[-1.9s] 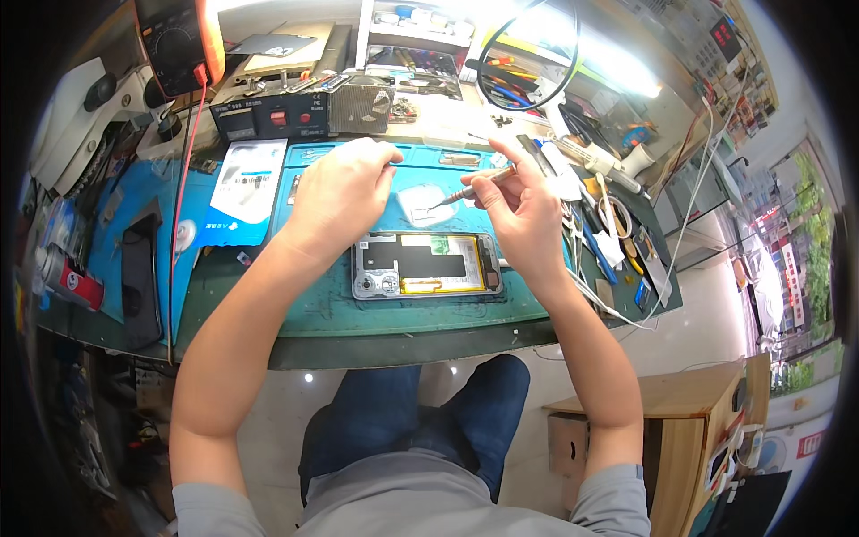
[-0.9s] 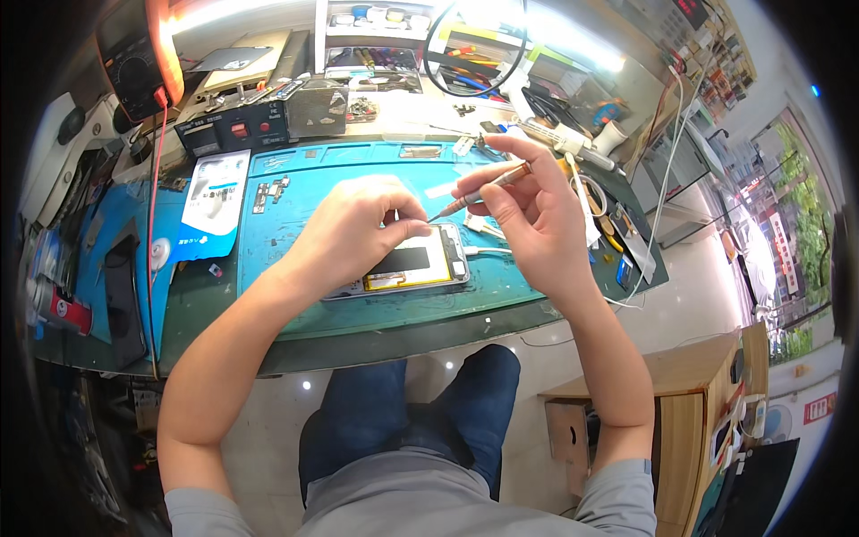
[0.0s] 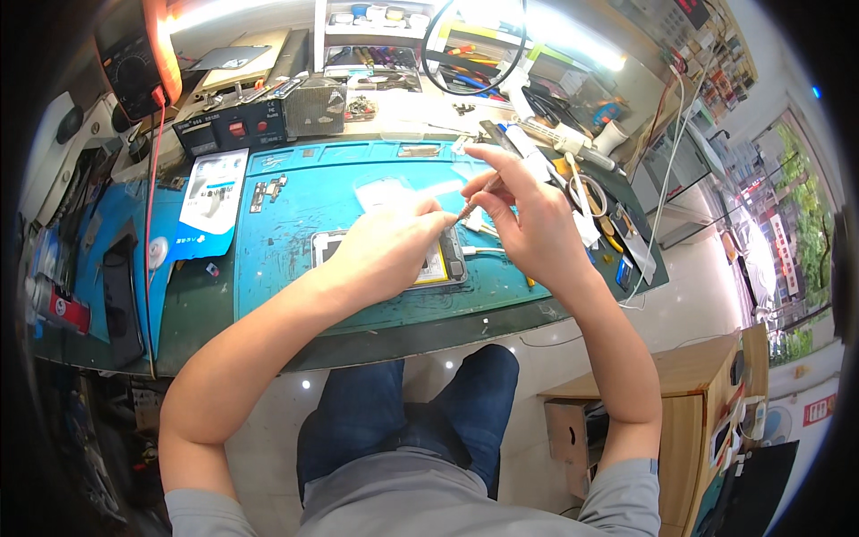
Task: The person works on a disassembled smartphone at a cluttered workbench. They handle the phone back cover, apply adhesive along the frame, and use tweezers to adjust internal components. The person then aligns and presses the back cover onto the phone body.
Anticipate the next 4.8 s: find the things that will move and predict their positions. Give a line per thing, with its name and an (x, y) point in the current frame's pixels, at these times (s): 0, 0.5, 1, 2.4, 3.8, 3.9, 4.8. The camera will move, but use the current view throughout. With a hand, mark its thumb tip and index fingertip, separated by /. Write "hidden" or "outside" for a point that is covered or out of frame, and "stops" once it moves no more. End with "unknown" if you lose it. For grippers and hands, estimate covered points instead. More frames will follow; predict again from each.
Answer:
metal precision screwdriver: (476, 201) (477, 194) (474, 193) (436, 159) (486, 208) stops
left hand: (426, 243)/(449, 219) (397, 172)/(407, 151) (377, 160)/(384, 134) (387, 188)/(381, 178) (429, 252)/(455, 238) (431, 254)/(455, 239) (381, 453)/(424, 469)
right hand: (478, 198)/(474, 148) (464, 190)/(477, 139) (480, 180)/(475, 133) (437, 152)/(449, 123) (488, 206)/(483, 161) (486, 206)/(481, 163) (482, 208)/(481, 152)

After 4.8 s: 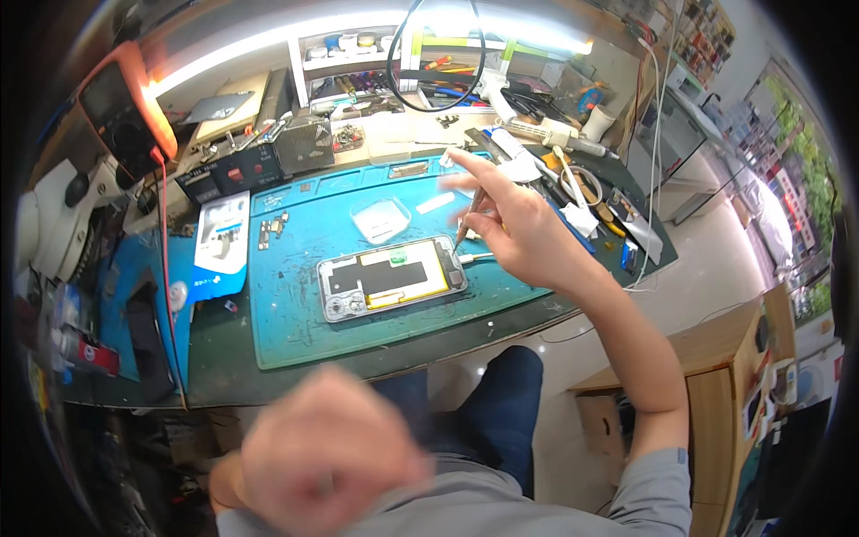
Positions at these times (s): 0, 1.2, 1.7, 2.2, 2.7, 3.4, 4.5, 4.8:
metal precision screwdriver: (468, 219) (507, 190) (512, 193) stops
left hand: (385, 455)/(419, 467) (238, 426)/(245, 413) (254, 345)/(251, 315) (304, 283)/(329, 247) (306, 285)/(340, 258) (299, 258)/(313, 222) (292, 448)/(304, 433) (269, 384)/(283, 367)
right hand: (469, 215)/(459, 162) (503, 180)/(503, 157) (503, 193)/(498, 172) (432, 283)/(418, 261) (368, 325)/(362, 293) (367, 321)/(359, 293) (322, 328)/(335, 266) (372, 313)/(369, 271)

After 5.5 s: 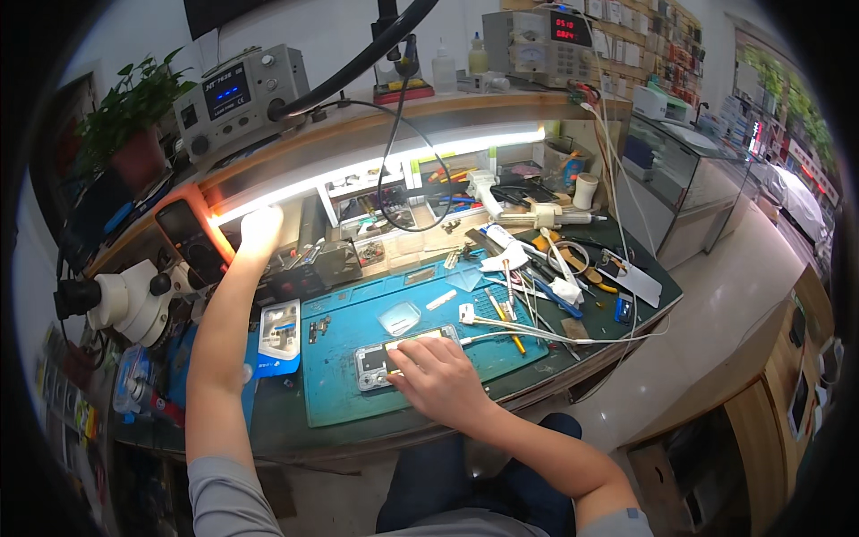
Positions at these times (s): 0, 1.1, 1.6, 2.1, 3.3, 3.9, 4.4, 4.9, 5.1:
dark gray phone back cover: hidden (455, 363) (470, 377) (423, 405) (429, 411) (415, 404) (407, 410) (386, 386) (402, 392)
left hand: (277, 219)/(270, 216) (395, 411)/(376, 381) (343, 399)/(344, 411) (361, 438)/(361, 427) (332, 489)/(317, 489) (400, 464)/(410, 465) (385, 468)/(391, 473) (392, 439)/(395, 427) (392, 436)/(397, 435)
right hand: (393, 376)/(396, 354) (439, 392)/(436, 381) (462, 401)/(458, 388) (417, 439)/(410, 426) (435, 417)/(418, 417) (428, 418)/(416, 420) (474, 389)/(457, 392) (430, 434)/(423, 415) (428, 445)/(424, 424)

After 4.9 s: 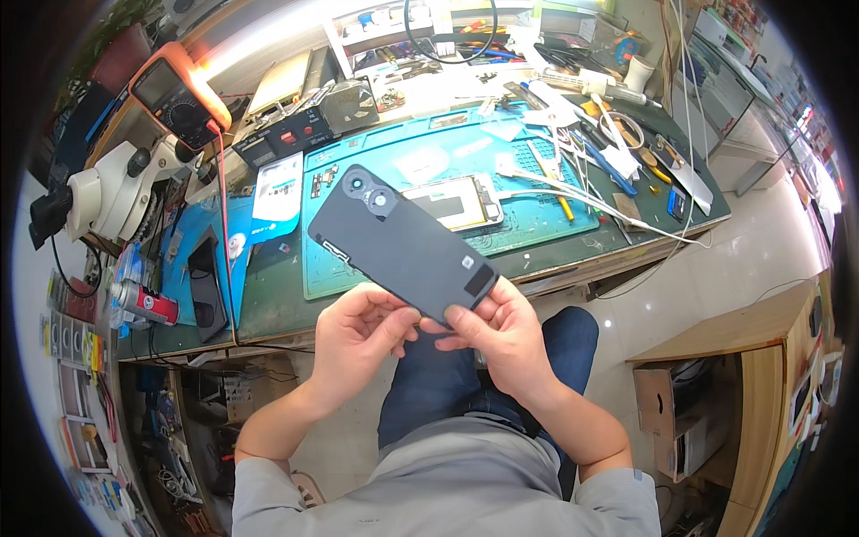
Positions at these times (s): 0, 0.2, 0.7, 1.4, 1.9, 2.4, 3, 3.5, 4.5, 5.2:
dark gray phone back cover: (401, 246) (421, 254) (454, 258) (475, 240) (490, 252) (497, 249) (516, 250) (500, 250) (414, 329) (418, 328)
left hand: (405, 317)/(409, 300) (405, 313)/(411, 311) (395, 308)/(392, 336) (426, 321)/(433, 327) (378, 293)/(384, 306) (450, 338)/(459, 338) (422, 300)/(431, 290) (412, 301)/(413, 298) (395, 329)/(403, 320) (401, 336)/(404, 323)
right hand: (453, 311)/(445, 285) (449, 326)/(445, 298) (468, 309)/(454, 294) (475, 296)/(457, 292) (474, 304)/(452, 301) (478, 306)/(460, 304) (485, 307)/(474, 297) (474, 310)/(462, 297) (477, 318)/(465, 302) (466, 313)/(473, 308)

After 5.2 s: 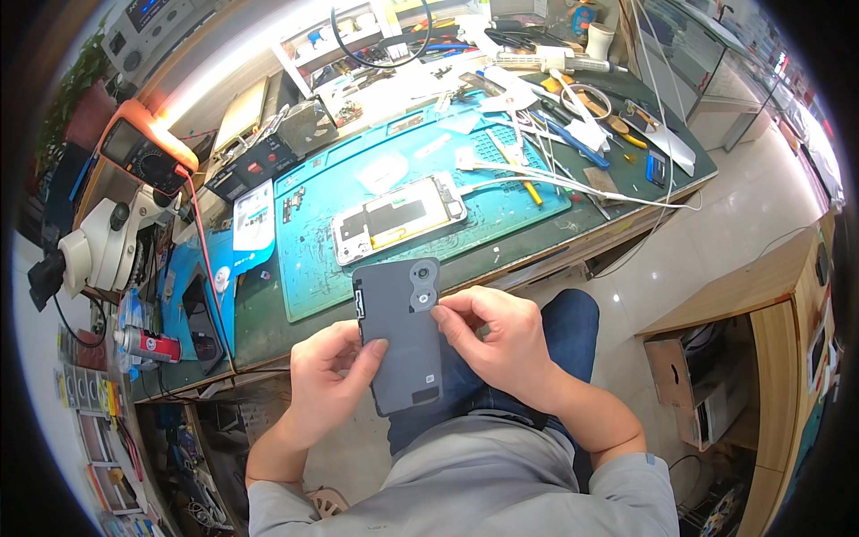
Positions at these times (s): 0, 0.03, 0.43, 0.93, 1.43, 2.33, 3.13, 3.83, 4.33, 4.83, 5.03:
dark gray phone back cover: (400, 336) (400, 336) (394, 350) (424, 352) (429, 331) (419, 107) stops
B-7000 glue tube: (503, 82) (503, 82) (503, 82) (503, 82) (503, 82) (503, 82) (503, 82) (503, 82) (503, 82) (521, 49) (544, 45)
left hand: (380, 346)/(381, 333) (380, 347)/(381, 334) (374, 349)/(376, 345) (399, 362)/(406, 351) (356, 329)/(370, 343) (174, 378)/(169, 361) (233, 347)/(206, 330) (227, 351)/(207, 329) (227, 338)/(206, 320) (230, 326)/(209, 307) (247, 336)/(231, 316)
right hand: (439, 316)/(446, 310) (440, 317)/(447, 312) (475, 307)/(488, 316) (465, 337)/(454, 328) (469, 352)/(452, 325) (473, 92)/(488, 96) (566, 32)/(560, 20) (572, 37)/(572, 29) (557, 58)/(567, 53) (539, 59)/(531, 41) (517, 74)/(522, 52)

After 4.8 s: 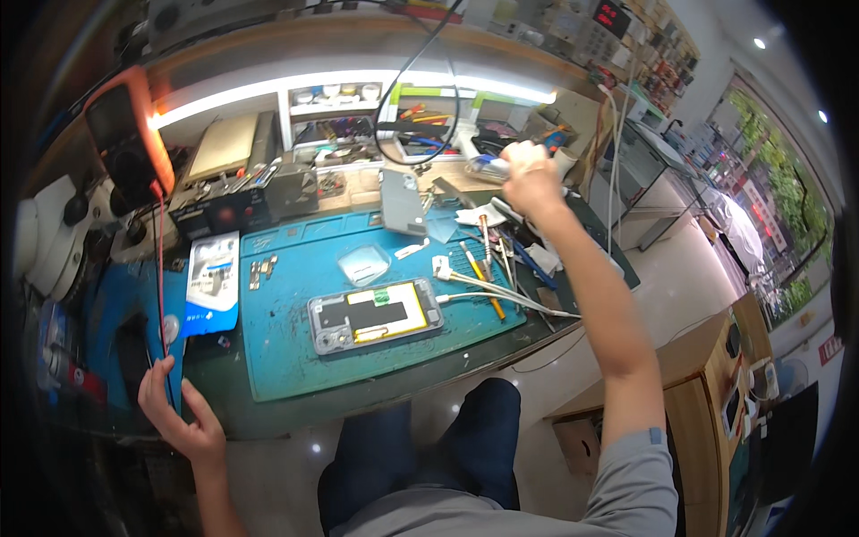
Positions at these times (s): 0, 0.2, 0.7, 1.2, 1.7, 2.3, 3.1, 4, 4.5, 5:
B-7000 glue tube: (499, 168) (539, 187) (461, 440) (311, 340) (259, 316) (264, 305) stops
metal tweezers: hidden hidden hidden hidden hidden hidden (491, 181) (462, 312) stops
left hand: (176, 387)/(157, 363) (200, 405)/(188, 382) (407, 455)/(398, 436) (301, 390)/(276, 359) (260, 347)/(220, 316) (270, 357)/(244, 324) (272, 353)/(251, 322) (435, 375)/(407, 315) (441, 372)/(407, 322) unknown
right hand: (509, 179)/(507, 161) (506, 203)/(513, 182) (457, 450)/(426, 427) (456, 370)/(451, 335) (512, 255)/(515, 235) (503, 225)/(507, 225) (494, 150)/(501, 153) (440, 310)/(438, 293) (438, 311)/(436, 296) (436, 308)/(432, 297)

